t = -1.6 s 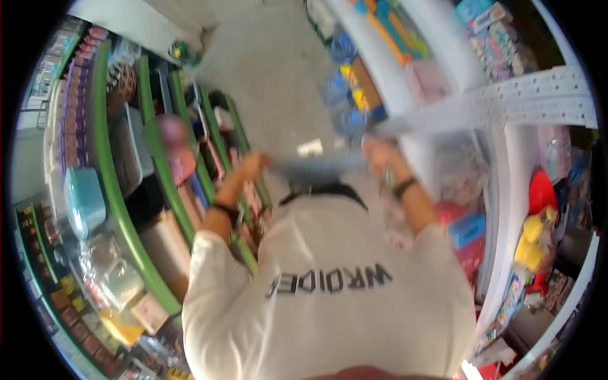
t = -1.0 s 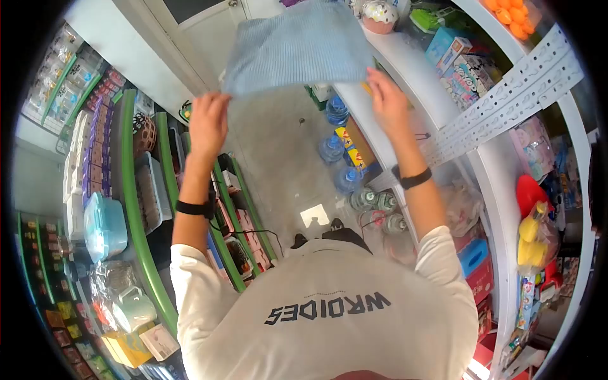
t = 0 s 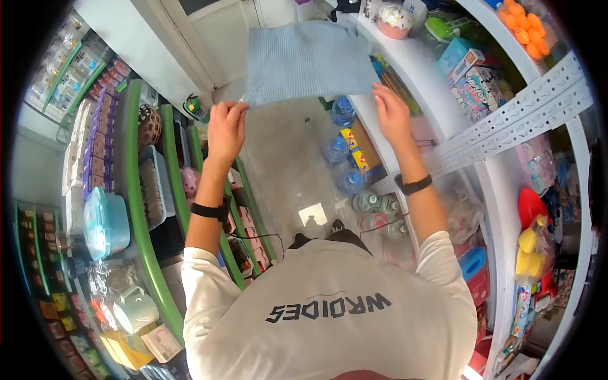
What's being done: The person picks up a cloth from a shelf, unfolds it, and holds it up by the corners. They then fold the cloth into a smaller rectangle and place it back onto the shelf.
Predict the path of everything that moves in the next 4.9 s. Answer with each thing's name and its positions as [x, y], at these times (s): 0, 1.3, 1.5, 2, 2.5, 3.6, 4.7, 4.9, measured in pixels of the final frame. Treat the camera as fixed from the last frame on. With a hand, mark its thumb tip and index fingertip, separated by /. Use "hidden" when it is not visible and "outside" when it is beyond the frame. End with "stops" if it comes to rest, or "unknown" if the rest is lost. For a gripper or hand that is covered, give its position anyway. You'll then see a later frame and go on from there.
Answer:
blue-gray ribbed cloth: [308, 63] [286, 144] [305, 171] [265, 156] [293, 167] [262, 188] [304, 166] [302, 170]
left hand: [244, 111]/[245, 105] [266, 67]/[263, 57] [287, 99]/[287, 84] [235, 105]/[246, 93] [215, 101]/[220, 92] [192, 137]/[196, 124] [247, 121]/[251, 108] [226, 123]/[227, 108]
right hand: [377, 96]/[375, 91] [304, 50]/[302, 49] [292, 85]/[294, 66] [305, 189]/[303, 174] [356, 172]/[350, 168] [311, 180]/[304, 164] [372, 181]/[373, 175] [379, 188]/[380, 179]

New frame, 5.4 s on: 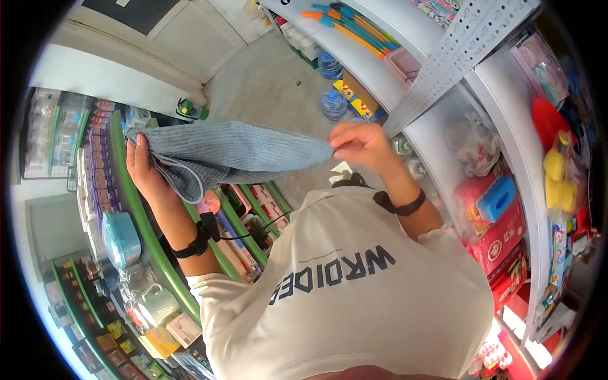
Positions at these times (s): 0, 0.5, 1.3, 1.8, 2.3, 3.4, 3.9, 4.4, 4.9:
blue-gray ribbed cloth: [233, 152] [234, 151] [239, 147] [250, 140] [249, 136] [273, 179] [263, 148] [288, 143] [303, 84]
left hand: [138, 136]/[143, 122] [131, 156]/[136, 146] [147, 129]/[150, 124] [154, 124]/[158, 120] [165, 112]/[166, 113] [247, 158]/[245, 139] [202, 176]/[202, 161] [220, 141]/[223, 130] [232, 83]/[241, 79]
right hand: [336, 154]/[333, 143] [352, 120]/[353, 115] [354, 128]/[353, 117] [353, 124]/[350, 122] [343, 124]/[336, 117] [273, 146]/[265, 140] [345, 74]/[343, 67] [379, 93]/[380, 83] [372, 70]/[371, 67]

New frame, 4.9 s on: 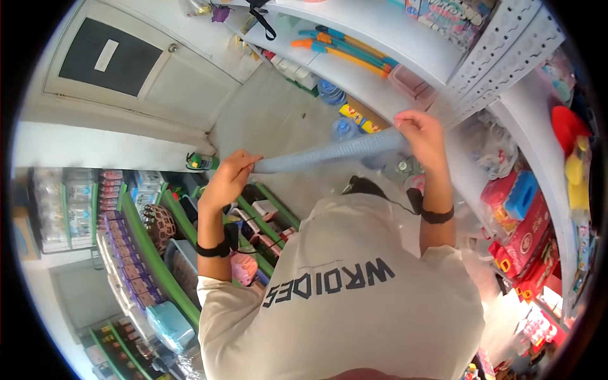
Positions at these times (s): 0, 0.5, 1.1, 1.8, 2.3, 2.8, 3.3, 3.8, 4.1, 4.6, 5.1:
blue-gray ribbed cloth: [329, 154] [343, 156] [336, 155] [302, 141] [292, 119] [294, 98] [288, 71] [332, 67] [331, 87] [334, 111] [325, 126]
left hand: [248, 164]/[257, 156] [273, 167]/[279, 164] [290, 169]/[297, 163] [277, 154]/[278, 155] [266, 109]/[267, 103] [263, 85]/[261, 80] [259, 48]/[256, 48] [292, 57]/[289, 54] [298, 70]/[296, 67] [306, 94]/[304, 96] [311, 113]/[310, 115]
right hand: [398, 121]/[395, 117] [395, 167]/[393, 163] [384, 166]/[384, 164] [330, 127]/[332, 129] [337, 102]/[341, 107] [354, 92]/[358, 97] [348, 65]/[344, 56] [381, 60]/[385, 61] [383, 78]/[386, 80] [367, 105]/[370, 112] [339, 129]/[340, 131]

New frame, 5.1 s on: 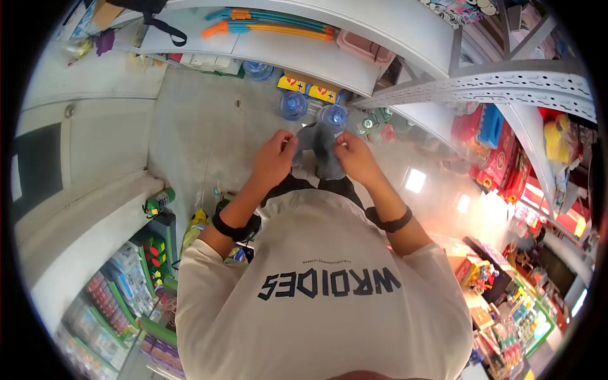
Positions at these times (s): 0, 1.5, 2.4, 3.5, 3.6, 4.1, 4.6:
blue-gray ribbed cloth: [316, 147] [335, 173] [351, 185] [347, 157] [337, 148] [318, 106] [314, 82]
left hand: [295, 138]/[291, 138] [324, 153]/[324, 135] [331, 180]/[335, 170] [317, 134]/[323, 126] [315, 119]/[323, 112] [291, 62]/[300, 57] [289, 77]/[286, 71]
right hand: [334, 146]/[335, 146] [353, 158]/[358, 151] [376, 190]/[383, 185] [384, 166]/[386, 161] [382, 160]/[383, 154] [348, 125]/[346, 122] [309, 106]/[326, 82]

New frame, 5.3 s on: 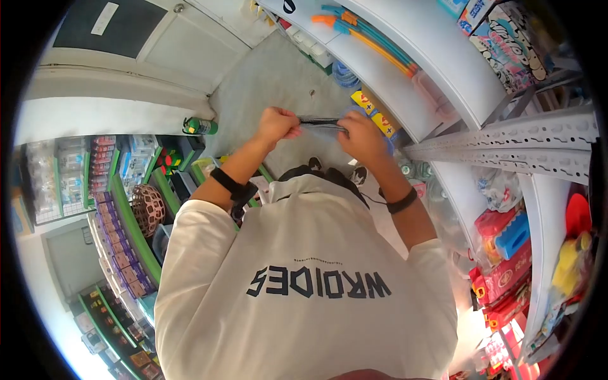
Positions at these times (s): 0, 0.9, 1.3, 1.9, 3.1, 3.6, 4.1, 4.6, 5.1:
blue-gray ribbed cloth: [319, 126] [282, 116] [257, 101] [249, 87] [260, 107] [263, 96] [289, 104] [306, 113] [303, 120]
left hand: [297, 117]/[296, 117] [263, 108]/[259, 114] [240, 89]/[238, 89] [251, 66]/[257, 56] [210, 131]/[209, 124] [215, 96]/[215, 84] [232, 88]/[232, 77] [251, 91]/[248, 80] [259, 98]/[263, 88]
right hand: [340, 131]/[341, 122] [306, 123]/[305, 114] [283, 113]/[281, 106] [253, 107]/[251, 99] [303, 106]/[297, 94] [319, 130]/[312, 115] [345, 141]/[341, 136] [350, 161]/[354, 155] [314, 180]/[323, 150]

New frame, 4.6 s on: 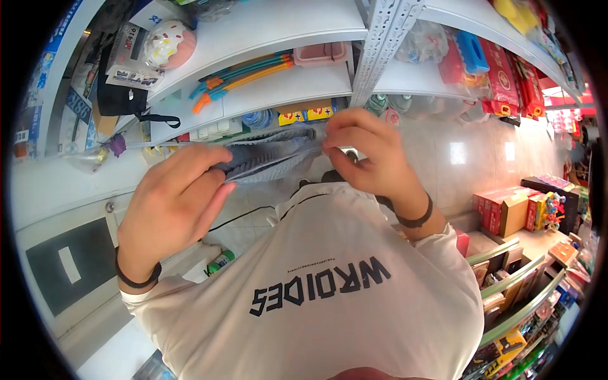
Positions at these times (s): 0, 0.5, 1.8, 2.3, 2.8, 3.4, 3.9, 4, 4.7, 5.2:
blue-gray ribbed cloth: [272, 156] [276, 164] [289, 158] [285, 159] [283, 157] [281, 164] [314, 175] [314, 173] [310, 170] [319, 154]
left hand: [225, 186]/[214, 180] [235, 185]/[229, 175] [242, 184]/[237, 172] [234, 189]/[229, 176] [226, 174]/[225, 164] [243, 183]/[240, 174] [300, 179]/[297, 165] [298, 177]/[298, 165] [282, 164]/[295, 158] [293, 146]/[301, 137]
right hand: [333, 149]/[329, 141] [329, 189]/[309, 165] [351, 153]/[348, 141] [349, 151]/[338, 138] [356, 136]/[337, 128] [347, 145]/[324, 148] [346, 164]/[326, 162] [348, 163]/[330, 161] [345, 155]/[331, 149] [358, 133]/[345, 125]

